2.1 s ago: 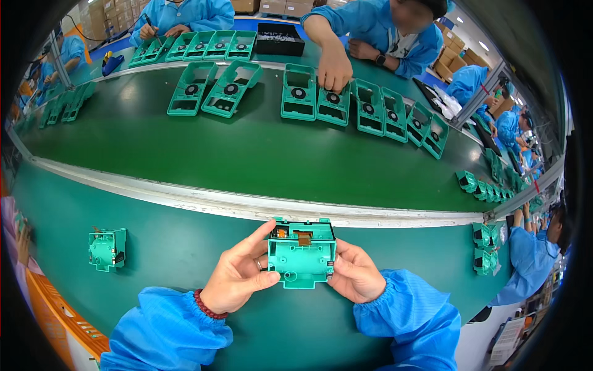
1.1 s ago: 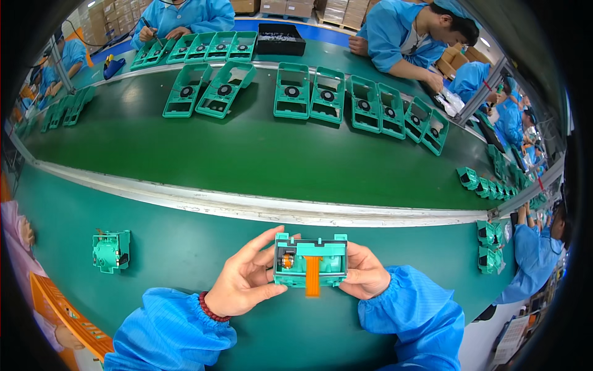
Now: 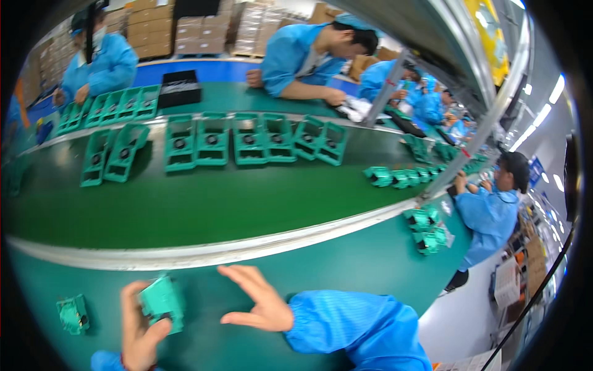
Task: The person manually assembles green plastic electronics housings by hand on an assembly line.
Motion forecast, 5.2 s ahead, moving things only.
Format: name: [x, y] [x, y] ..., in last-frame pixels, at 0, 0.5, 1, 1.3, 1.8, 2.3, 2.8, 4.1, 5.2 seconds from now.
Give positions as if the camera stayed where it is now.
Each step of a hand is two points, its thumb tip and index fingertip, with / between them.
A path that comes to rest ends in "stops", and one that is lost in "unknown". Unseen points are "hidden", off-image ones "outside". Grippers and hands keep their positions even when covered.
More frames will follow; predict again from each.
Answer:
green plastic housing with ribbon cable: [162, 302] [98, 310] [86, 307] [90, 311] stops
green plastic housing with ribbon cable: [378, 175] [378, 175] [378, 175] [382, 178] [315, 191] [223, 280] [235, 280] [246, 273] [198, 302]
left hand: [168, 325]/[152, 286] [109, 317]/[88, 294] [91, 308]/[67, 286] [150, 310]/[135, 286] [236, 309]/[219, 272] [231, 308]/[202, 257] [228, 310]/[212, 259] [240, 299]/[223, 263] [225, 311]/[193, 276]
right hand: [224, 321]/[224, 268] [227, 312]/[220, 283] [372, 182]/[392, 176] [380, 192]/[386, 183] [318, 215]/[319, 209] [251, 307]/[254, 263] [260, 309]/[256, 254] [274, 284]/[259, 270] [272, 308]/[272, 264]

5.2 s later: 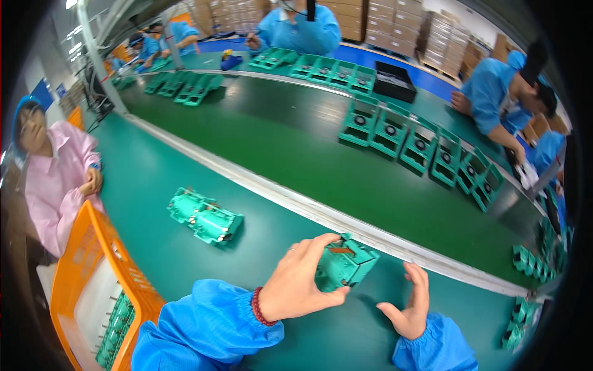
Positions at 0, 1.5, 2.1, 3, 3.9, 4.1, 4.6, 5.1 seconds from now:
green plastic housing with ribbon cable: [346, 264] [208, 249] stops
green plastic housing with ribbon cable: [523, 259] [523, 259] [509, 243] [369, 285] [379, 292] stops
left hand: [341, 286]/[338, 240] [343, 309]/[353, 286] [347, 307]/[358, 283] [343, 311]/[350, 249] [346, 313]/[360, 257] [344, 315]/[361, 263] [348, 311]/[362, 266] [360, 319]/[369, 261]
right hand: [375, 308]/[405, 268] [506, 272]/[517, 267] [493, 259]/[497, 254] [356, 322]/[398, 271] [402, 306]/[391, 278] [404, 305]/[391, 279] [409, 304]/[393, 278] [377, 325]/[386, 300]

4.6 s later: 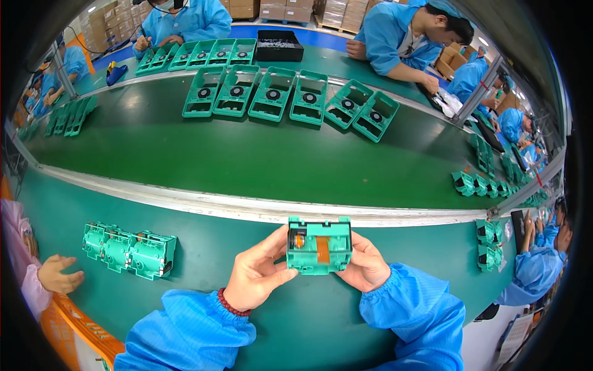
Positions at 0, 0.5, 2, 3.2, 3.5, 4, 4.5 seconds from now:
green plastic housing with ribbon cable: [319, 246] [317, 246] [184, 261] [215, 280] stops
green plastic housing with ribbon cable: [462, 183] [462, 183] [457, 183] [430, 179] [353, 242] [347, 251] [351, 254]
left hand: [294, 273]/[289, 227] [308, 278]/[295, 221] [194, 278]/[171, 245] [339, 278]/[340, 264] [342, 280]/[332, 237] [342, 284]/[332, 233] [347, 288]/[342, 240]
right hand: [350, 250]/[326, 230] [327, 278]/[326, 252] [454, 181]/[469, 179] [429, 198]/[447, 176] [363, 268]/[387, 228] [393, 271]/[393, 219] [399, 258]/[376, 239]

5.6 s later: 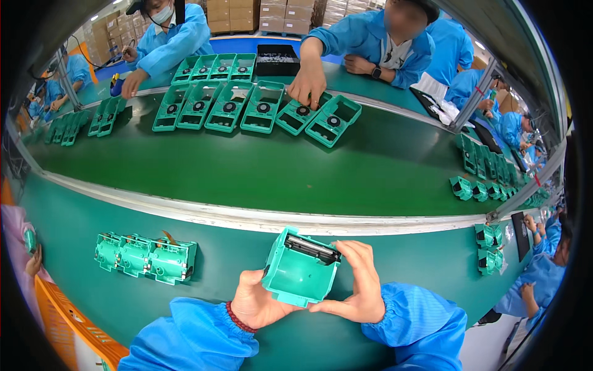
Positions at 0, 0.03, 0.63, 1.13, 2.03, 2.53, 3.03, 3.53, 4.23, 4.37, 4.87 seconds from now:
green plastic housing with ribbon cable: [108, 251] [108, 251] [108, 251] [108, 251] hidden hidden hidden hidden outside stops
green plastic housing with ribbon cable: [135, 256] [135, 256] [135, 256] [135, 256] [166, 248] [135, 271] hidden outside outside stops
green plastic housing with ribbon cable: [172, 262] [172, 262] [172, 262] [172, 262] [206, 248] [176, 266] hidden [91, 359] [104, 357] stops
green plastic housing with ribbon cable: [301, 269] [301, 269] [283, 275] [251, 264] [258, 243] [232, 247] [58, 330] [92, 339] [106, 335] stops
left hand: [259, 267]/[306, 256] [258, 268]/[306, 257] [295, 302]/[282, 261] [107, 277]/[95, 228] [173, 257]/[175, 225] [128, 275]/[130, 254] unknown
right hand: [309, 306]/[336, 245] [309, 307]/[336, 245] [291, 305]/[296, 264] [268, 290]/[258, 253] [223, 276]/[208, 235] [206, 275]/[178, 234] unknown

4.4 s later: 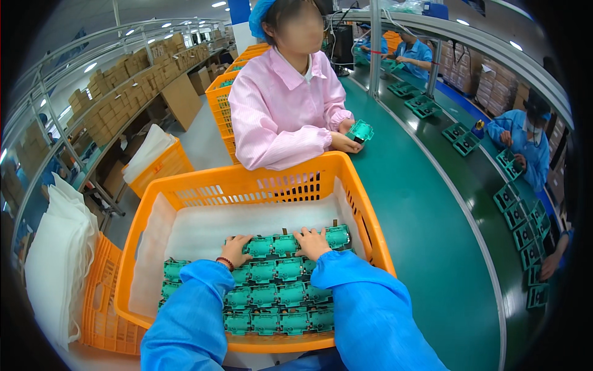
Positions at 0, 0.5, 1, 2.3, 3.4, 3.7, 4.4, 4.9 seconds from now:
left hand: [251, 259]/[252, 238] [250, 259]/[251, 238] [311, 253]/[311, 227] [508, 273]/[522, 261] [488, 366]/[509, 334] [487, 367]/[508, 337] [487, 363]/[505, 338] [486, 370]/[505, 343]
right hand: [298, 254]/[295, 233] [297, 253]/[292, 232] [380, 244]/[380, 221] unknown

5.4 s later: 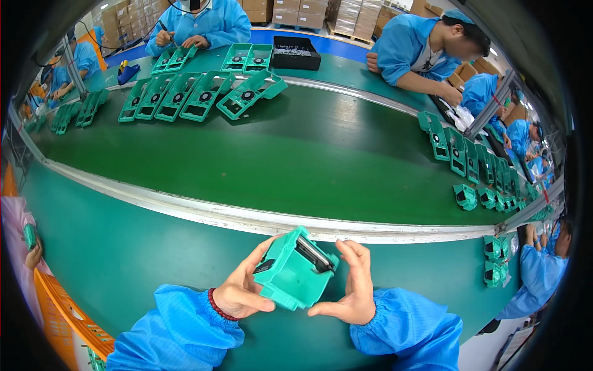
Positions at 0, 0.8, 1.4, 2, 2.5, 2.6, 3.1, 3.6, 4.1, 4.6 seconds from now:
green plastic housing with ribbon cable: [296, 270] [166, 244] [154, 248] stops
green plastic housing with ribbon cable: [465, 197] [465, 197] [407, 204] [336, 260] [344, 262] [344, 263] [349, 268] [354, 261] [351, 277] [288, 259]
left hand: [279, 309]/[285, 239] [163, 271]/[161, 226] [290, 295]/[291, 241] [327, 292]/[318, 237] [334, 293]/[325, 235] [335, 294]/[326, 236] [340, 296]/[337, 258] [356, 301]/[338, 244] [317, 283]/[350, 266] [295, 280]/[285, 235]
right hand: [305, 309]/[331, 252] [461, 201]/[471, 194] [407, 229]/[411, 225] [359, 280]/[370, 255] [371, 269]/[352, 252] [372, 268]/[353, 252] [381, 270]/[355, 254] [374, 279]/[364, 261] [356, 314]/[386, 257] [362, 292]/[375, 259]

